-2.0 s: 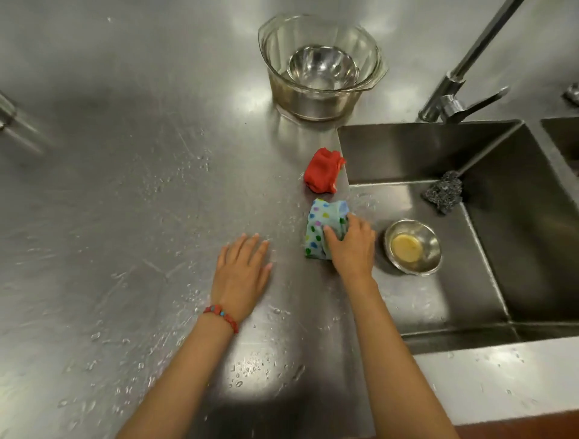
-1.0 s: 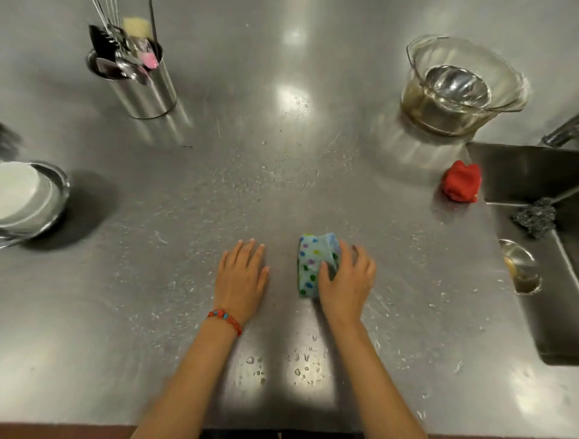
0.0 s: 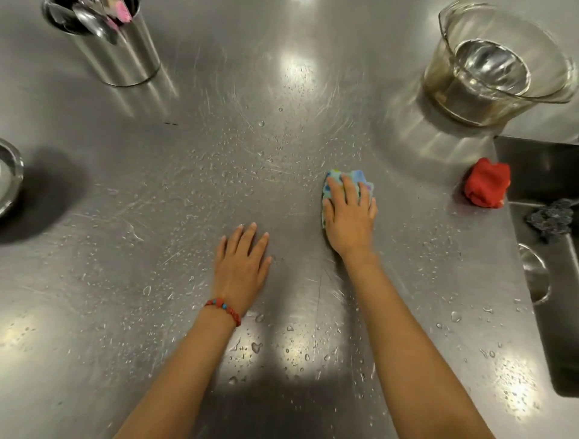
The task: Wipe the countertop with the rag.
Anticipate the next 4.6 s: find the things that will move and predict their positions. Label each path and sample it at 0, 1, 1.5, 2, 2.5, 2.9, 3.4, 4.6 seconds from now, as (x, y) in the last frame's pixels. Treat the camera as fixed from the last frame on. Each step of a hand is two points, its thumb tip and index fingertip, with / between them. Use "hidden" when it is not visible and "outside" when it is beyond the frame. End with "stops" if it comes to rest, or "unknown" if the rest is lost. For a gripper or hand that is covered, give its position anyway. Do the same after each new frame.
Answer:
light blue polka-dot rag: (348, 201) (323, 146) (298, 137) (264, 143) (241, 167) (228, 152) (202, 126) (135, 171)
left hand: (264, 265)/(260, 242) (268, 256)/(260, 244) (239, 244)/(231, 236) (237, 243)/(229, 235) (219, 245)/(211, 234) (185, 260)/(173, 240) (133, 251)/(137, 249) (85, 266)/(88, 262)
right hand: (328, 200)/(331, 181) (303, 153)/(304, 134) (281, 145)/(280, 126) (247, 152)/(245, 134) (227, 178)/(220, 159) (210, 160)/(208, 140) (187, 134)/(186, 115) (120, 185)/(117, 160)

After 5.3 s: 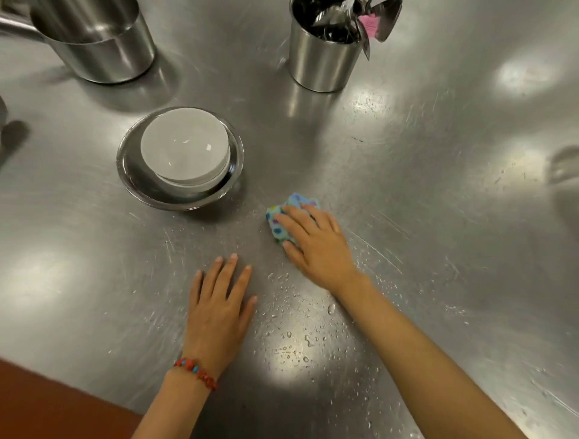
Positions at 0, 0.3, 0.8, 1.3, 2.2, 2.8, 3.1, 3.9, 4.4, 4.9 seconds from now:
light blue polka-dot rag: (297, 223) (296, 251) (304, 286) (270, 280) (221, 260) (179, 329) (203, 346) (363, 423) (398, 416) (405, 288)
left hand: (256, 280)/(242, 281) (252, 298)/(242, 279) (240, 333)/(225, 307) (178, 348)/(164, 322) (103, 351)/(112, 320) (101, 358)/(110, 325) (128, 367)/(136, 335) (211, 393)/(219, 356) (271, 387)/(275, 358) (305, 372)/(302, 339)
right hand: (286, 240)/(281, 214) (279, 269)/(276, 239) (285, 300)/(285, 268) (250, 297)/(251, 264) (195, 269)/(204, 239) (152, 347)/(161, 311) (178, 364)/(187, 328) (336, 412)/(357, 384) (369, 404)/(389, 376) (383, 284)/(397, 259)

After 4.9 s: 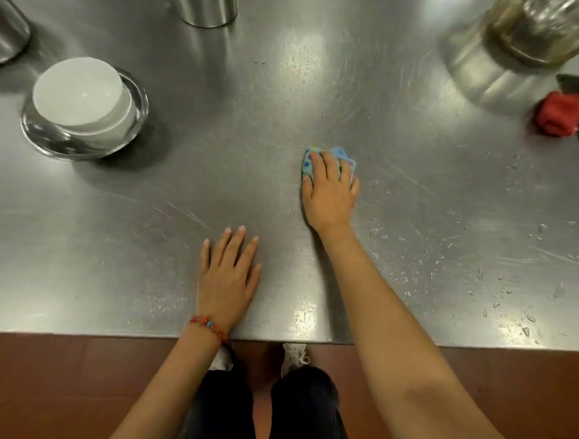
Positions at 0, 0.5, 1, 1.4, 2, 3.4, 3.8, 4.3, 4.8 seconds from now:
light blue polka-dot rag: (327, 175) (319, 151) (313, 130) (316, 175) (349, 189) (423, 290) (436, 305) (472, 257) (463, 208)
left hand: (257, 262)/(252, 242) (256, 261)/(251, 242) (262, 227)/(252, 212) (275, 221)/(263, 208) (301, 218)/(288, 204) (330, 257)/(321, 238) (354, 272)/(358, 249) (395, 262)/(396, 240) (416, 251)/(398, 236)
right hand: (308, 176)/(315, 153) (298, 154)/(305, 131) (295, 134)/(299, 113) (302, 186)/(300, 165) (332, 195)/(329, 177) (400, 286)/(411, 265) (420, 301)/(425, 280) (453, 254)/(459, 234) (447, 211)/(448, 192)

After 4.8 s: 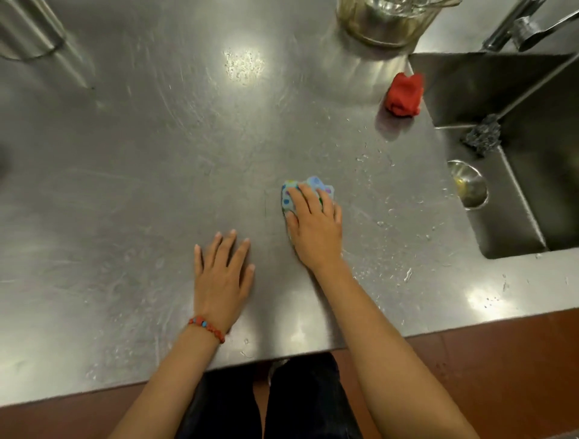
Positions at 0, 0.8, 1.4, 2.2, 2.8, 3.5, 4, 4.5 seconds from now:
light blue polka-dot rag: (308, 206) (384, 257) (372, 296) (441, 201) (393, 160) (359, 124) (348, 107) (317, 77)
left hand: (250, 263)/(244, 247) (294, 277)/(285, 257) (294, 277)/(285, 258) (347, 233)/(337, 215) (352, 218)/(334, 207) (325, 186)/(307, 178) (304, 168)/(287, 162) (303, 167)/(286, 161)
right hand: (290, 213)/(293, 193) (362, 261)/(371, 238) (358, 305)/(359, 279) (428, 199)/(432, 180) (382, 165)/(382, 144) (348, 129)/(348, 109) (335, 112)/(335, 94) (308, 81)/(306, 64)

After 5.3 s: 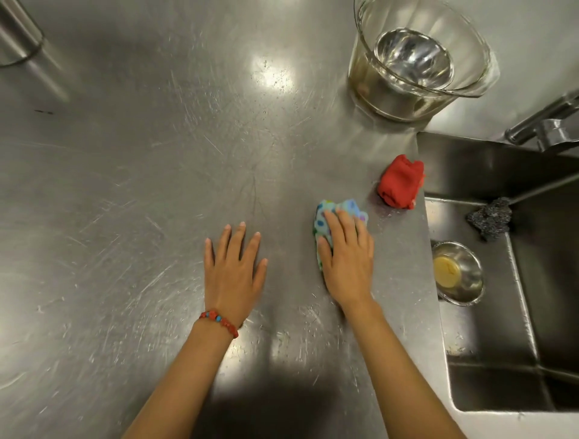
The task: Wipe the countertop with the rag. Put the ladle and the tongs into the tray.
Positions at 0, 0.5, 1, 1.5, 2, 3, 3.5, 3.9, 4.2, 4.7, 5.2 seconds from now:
light blue polka-dot rag: (341, 233) (337, 269) (404, 256) (414, 260) (414, 260) hidden hidden hidden hidden hidden hidden
left hand: (259, 264)/(252, 239) (264, 296)/(259, 273) (271, 296)/(264, 266) (236, 330)/(229, 305) outside outside outside outside outside outside outside
right hand: (321, 238)/(327, 213) (338, 263)/(362, 268) (416, 254)/(417, 257) (343, 292)/(363, 266) outside/(16, 378) outside outside outside outside outside outside

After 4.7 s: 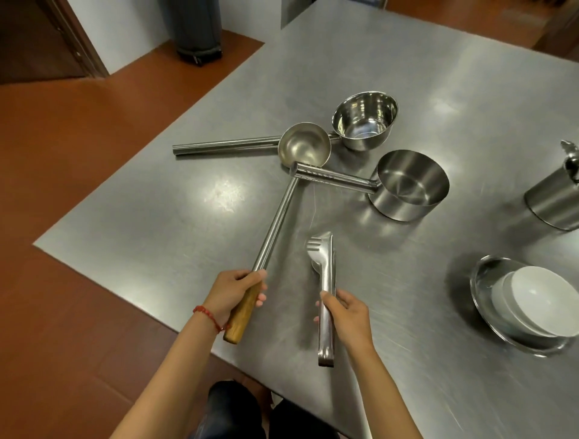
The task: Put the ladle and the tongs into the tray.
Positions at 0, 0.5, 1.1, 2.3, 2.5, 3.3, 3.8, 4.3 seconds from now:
steel ladle with wooden handle: (274, 231) (234, 234) outside outside outside outside outside outside
steel tongs: (326, 297) (295, 288) (96, 268) outside outside outside outside outside
left hand: (264, 272)/(266, 280) (231, 276)/(236, 295) outside outside outside outside outside outside
right hand: (320, 293)/(318, 290) (291, 284)/(287, 282) (92, 268)/(92, 270) outside outside outside outside outside

